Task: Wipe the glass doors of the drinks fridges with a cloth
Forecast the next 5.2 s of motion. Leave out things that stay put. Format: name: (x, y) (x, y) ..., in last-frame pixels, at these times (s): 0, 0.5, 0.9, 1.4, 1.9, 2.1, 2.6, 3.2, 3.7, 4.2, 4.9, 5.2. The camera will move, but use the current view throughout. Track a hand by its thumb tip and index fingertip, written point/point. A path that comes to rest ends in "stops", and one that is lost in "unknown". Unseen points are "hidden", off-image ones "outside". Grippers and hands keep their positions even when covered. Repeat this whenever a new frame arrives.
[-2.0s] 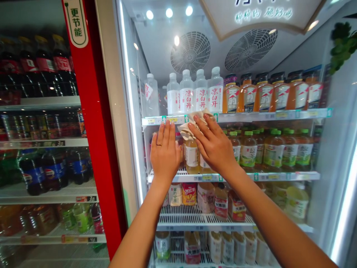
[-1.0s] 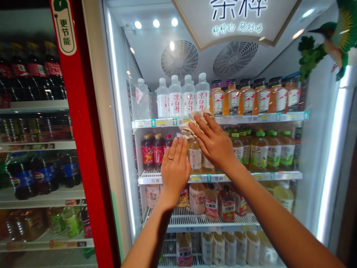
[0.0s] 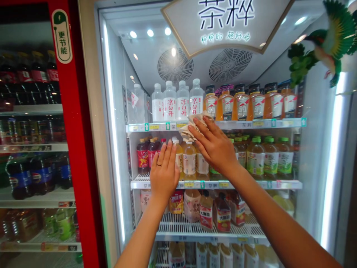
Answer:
beige cleaning cloth: (195, 128) (204, 126) (212, 115) (222, 116) (227, 119) (231, 126) (231, 128) (236, 125) (245, 125) (242, 126) (249, 127) (255, 122)
left hand: (173, 163)/(176, 145) (172, 163)/(176, 146) (191, 155)/(195, 133) (208, 154)/(214, 134) (207, 154)/(214, 134) (207, 154)/(214, 135) (205, 154)/(215, 134) (204, 154)/(213, 134) (206, 158)/(219, 139) (228, 168)/(244, 147) (233, 166)/(251, 148) (232, 167)/(251, 148)
right hand: (198, 140)/(192, 123) (204, 137)/(198, 120) (212, 128)/(210, 108) (220, 129)/(218, 109) (225, 131)/(226, 110) (228, 140)/(227, 122) (230, 141)/(224, 125) (233, 138)/(229, 120) (242, 138)/(241, 120) (244, 139)/(231, 124) (250, 139)/(240, 123) (254, 134)/(246, 117)

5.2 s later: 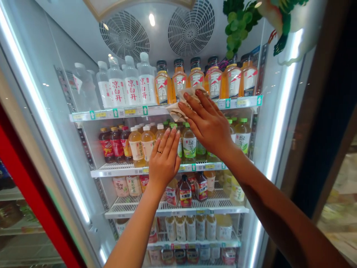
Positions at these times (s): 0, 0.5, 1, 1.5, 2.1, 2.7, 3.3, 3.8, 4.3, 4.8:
beige cleaning cloth: (186, 104) (192, 105) (197, 106) (203, 105) (206, 102) (212, 108) (222, 111) (231, 111) (245, 115) (249, 115)
left hand: (173, 153)/(179, 134) (174, 152)/(179, 133) (174, 152)/(179, 134) (174, 152)/(179, 134) (174, 153)/(179, 134) (181, 156)/(188, 136) (206, 152)/(214, 133) (205, 152)/(214, 133) stops
right hand: (189, 118)/(174, 98) (194, 119)/(179, 100) (200, 118)/(186, 101) (205, 119)/(194, 99) (206, 117)/(196, 96) (212, 122)/(203, 101) (225, 123)/(216, 105) (230, 126)/(231, 105) (241, 127)/(239, 109) (248, 127)/(239, 111)

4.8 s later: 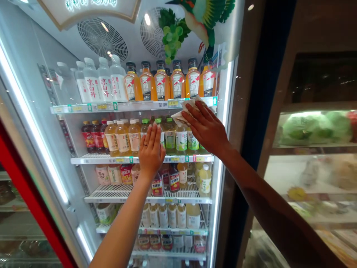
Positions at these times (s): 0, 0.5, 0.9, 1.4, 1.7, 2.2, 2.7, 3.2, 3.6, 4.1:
beige cleaning cloth: (188, 112) (197, 111) (197, 105) (199, 107) (216, 105) (223, 106) (232, 110) (230, 114) (226, 123) (213, 122)
left hand: (159, 144)/(160, 128) (159, 145)/(160, 128) (159, 145)/(159, 129) (160, 145)/(159, 129) (160, 146)/(160, 130) (167, 150)/(168, 132) (198, 156)/(205, 139) (196, 156)/(205, 140) (198, 157)/(204, 141) (178, 157)/(181, 141)
right hand: (191, 123)/(178, 109) (199, 122)/(188, 107) (198, 119)/(188, 103) (201, 120)/(191, 103) (215, 118)/(210, 99) (221, 118)/(216, 100) (228, 122)/(228, 102) (228, 126)/(231, 107) (224, 133)/(225, 116) (213, 134)/(212, 119)

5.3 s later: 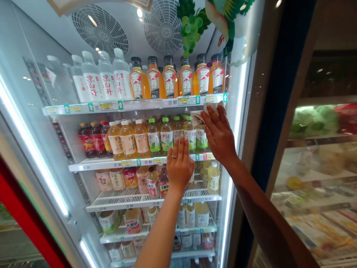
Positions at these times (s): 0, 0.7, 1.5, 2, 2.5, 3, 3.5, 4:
beige cleaning cloth: (207, 117) (193, 123) (186, 129) (178, 129) (166, 133) (156, 131) (147, 132) (141, 132)
left hand: (186, 157)/(186, 140) (172, 162)/(174, 145) (156, 157)/(151, 141) (155, 158)/(151, 141) (148, 162)/(142, 145) (134, 164)/(130, 146) (135, 166)/(132, 147) (135, 165)/(128, 147)
right hand: (206, 128)/(204, 110) (193, 135)/(187, 118) (187, 139)/(181, 123) (180, 141)/(172, 126) (168, 145)/(158, 129) (160, 144)/(146, 129) (152, 144)/(135, 129) (148, 145)/(130, 131)

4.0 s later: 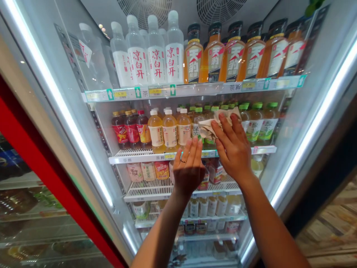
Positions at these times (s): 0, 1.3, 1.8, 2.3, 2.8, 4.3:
beige cleaning cloth: (219, 123) hidden (184, 117) (180, 121) (166, 124) (149, 127)
left hand: (196, 160)/(200, 140) (165, 159)/(164, 141) (165, 160)/(163, 142) (144, 164)/(137, 146) (141, 162)/(133, 145) (122, 167)/(112, 150)

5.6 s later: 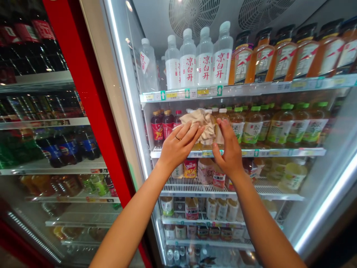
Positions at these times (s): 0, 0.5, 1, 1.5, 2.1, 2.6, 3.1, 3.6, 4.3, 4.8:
beige cleaning cloth: (197, 127) (187, 126) (179, 127) (171, 128) (165, 130) (158, 128) (153, 127) (146, 128) (131, 124) (133, 131)
left hand: (190, 140)/(207, 128) (190, 143)/(200, 126) (190, 142)/(189, 124) (181, 143)/(181, 125) (175, 147)/(174, 129) (168, 145)/(167, 127) (161, 143)/(161, 124) (153, 143)/(156, 126) (141, 138)/(140, 119) (144, 146)/(142, 128)
right hand: (214, 143)/(224, 122) (208, 145)/(216, 128) (205, 146)/(210, 129) (197, 154)/(194, 139) (192, 154)/(188, 140) (187, 155)/(182, 142) (179, 157)/(171, 143) (171, 154)/(164, 140) (163, 156)/(151, 141) (164, 157)/(152, 143)

